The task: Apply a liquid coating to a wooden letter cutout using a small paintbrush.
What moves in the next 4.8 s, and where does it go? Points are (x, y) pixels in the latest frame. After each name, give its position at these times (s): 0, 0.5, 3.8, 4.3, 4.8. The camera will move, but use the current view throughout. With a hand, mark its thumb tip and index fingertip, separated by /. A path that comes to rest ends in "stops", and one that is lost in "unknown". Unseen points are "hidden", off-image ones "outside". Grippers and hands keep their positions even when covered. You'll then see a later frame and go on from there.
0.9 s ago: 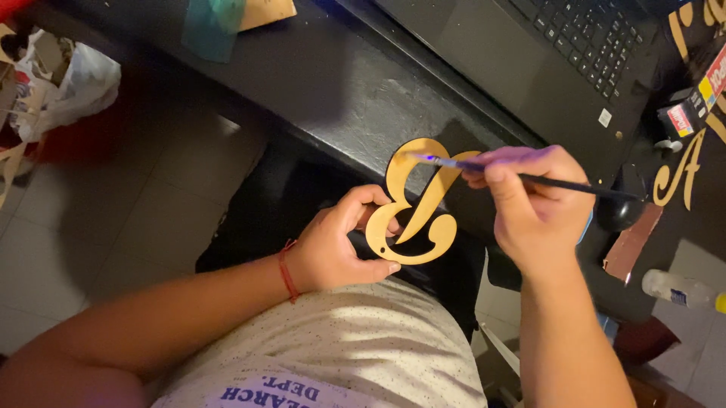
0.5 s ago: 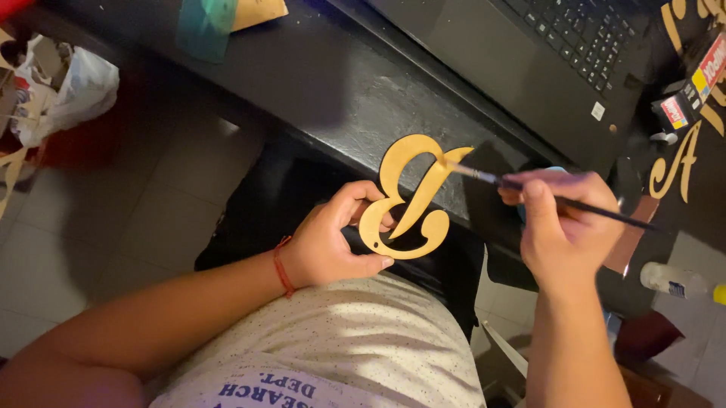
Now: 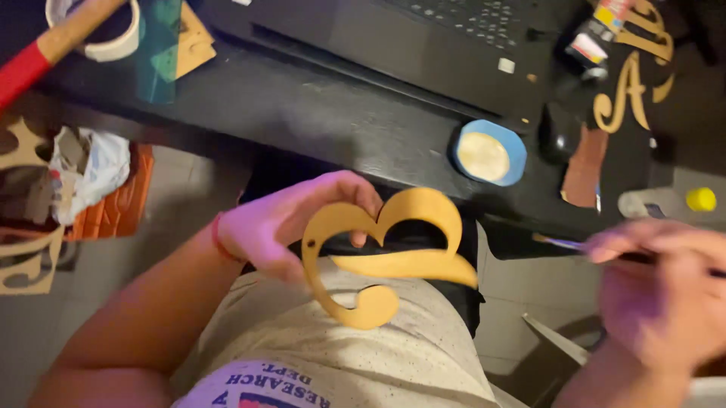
wooden letter B cutout: (388, 261) (514, 311) outside hidden hidden
small black-handled paintbrush: (624, 254) (652, 307) (664, 37) (662, 72) hidden
small clear bottle with yellow cap: (664, 203) (664, 203) (664, 203) (664, 203) (625, 158)
left hand: (311, 282)/(375, 212) (529, 214)/(573, 268) unknown
right hand: (667, 269)/(645, 249) (606, 310)/(560, 296) outside (660, 37)/(651, 44) (655, 124)/(662, 114)

